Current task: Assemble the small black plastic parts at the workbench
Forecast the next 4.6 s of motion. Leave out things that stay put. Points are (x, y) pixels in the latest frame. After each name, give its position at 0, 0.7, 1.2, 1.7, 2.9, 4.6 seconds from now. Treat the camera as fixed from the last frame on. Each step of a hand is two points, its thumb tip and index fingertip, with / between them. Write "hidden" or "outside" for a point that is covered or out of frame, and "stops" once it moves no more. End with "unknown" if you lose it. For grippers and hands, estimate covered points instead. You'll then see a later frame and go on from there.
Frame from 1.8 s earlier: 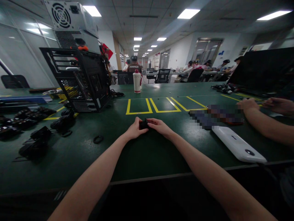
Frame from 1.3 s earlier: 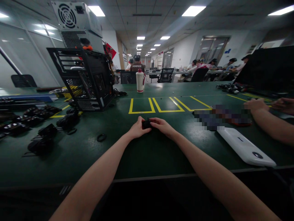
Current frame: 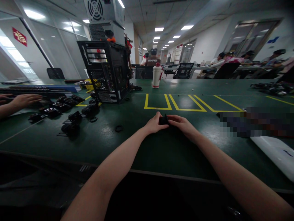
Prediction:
small black plastic assembly: (164, 120) (164, 120) (164, 121) (164, 120) (164, 121) (109, 142)
left hand: (168, 127)/(163, 119) (169, 127)/(163, 120) (168, 127)/(163, 120) (168, 127)/(163, 120) (168, 127)/(164, 120) (74, 130)/(68, 122)
right hand: (169, 122)/(167, 116) (170, 122)/(168, 116) (169, 123)/(168, 117) (171, 123)/(169, 116) (171, 123)/(169, 117) (109, 149)/(106, 139)

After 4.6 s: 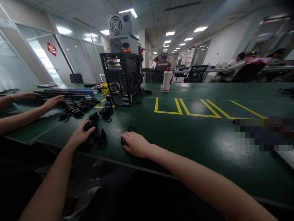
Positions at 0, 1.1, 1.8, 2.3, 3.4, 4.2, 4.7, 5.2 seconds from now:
small black plastic assembly: (124, 141) (126, 118) (160, 121) (158, 119) (150, 118) (135, 114) stops
small black plastic assembly: (98, 138) (98, 138) (98, 138) (106, 134) (103, 133) (134, 140) (177, 123) (177, 125)
left hand: (94, 128)/(90, 121) (126, 124)/(126, 115) (132, 135)/(129, 122) (112, 133)/(111, 126) (107, 135)/(108, 129) (136, 148)/(139, 128) (180, 132)/(180, 116) (179, 132)/(180, 116)
right hand: (125, 147)/(121, 138) (126, 119)/(129, 119) (164, 121)/(165, 119) (163, 120)/(165, 117) (150, 121)/(153, 114) (138, 144)/(134, 135) (181, 129)/(179, 122) (182, 129)/(180, 124)

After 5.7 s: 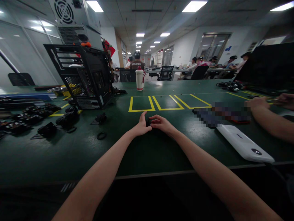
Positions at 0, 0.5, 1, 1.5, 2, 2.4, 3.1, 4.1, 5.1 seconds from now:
small black plastic assembly: (147, 121) (149, 123) (149, 121) (147, 123) (148, 122) (159, 118) (150, 110) (149, 116) (149, 116)
left hand: (151, 128)/(147, 112) (152, 128)/(147, 112) (152, 130)/(146, 111) (123, 115)/(120, 109) (116, 109)/(114, 107) (161, 119)/(154, 115) (153, 117)/(149, 111) (153, 123)/(149, 114) (154, 123)/(149, 114)
right hand: (151, 126)/(149, 119) (152, 124)/(150, 118) (151, 127)/(148, 114) (150, 126)/(147, 118) (150, 126)/(146, 118) (160, 125)/(155, 113) (154, 119)/(152, 113) stops

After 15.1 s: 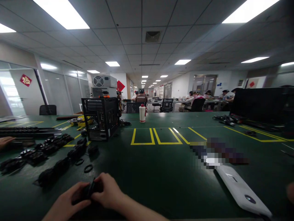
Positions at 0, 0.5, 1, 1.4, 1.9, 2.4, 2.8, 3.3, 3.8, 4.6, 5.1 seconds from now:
small black plastic assembly: (90, 189) (149, 155) stops
right hand: (94, 197)/(96, 181) (153, 159)/(152, 151) (153, 159)/(152, 151) (152, 157)/(151, 152) (152, 156)/(152, 150) (152, 156)/(152, 151) (152, 157)/(152, 151) stops

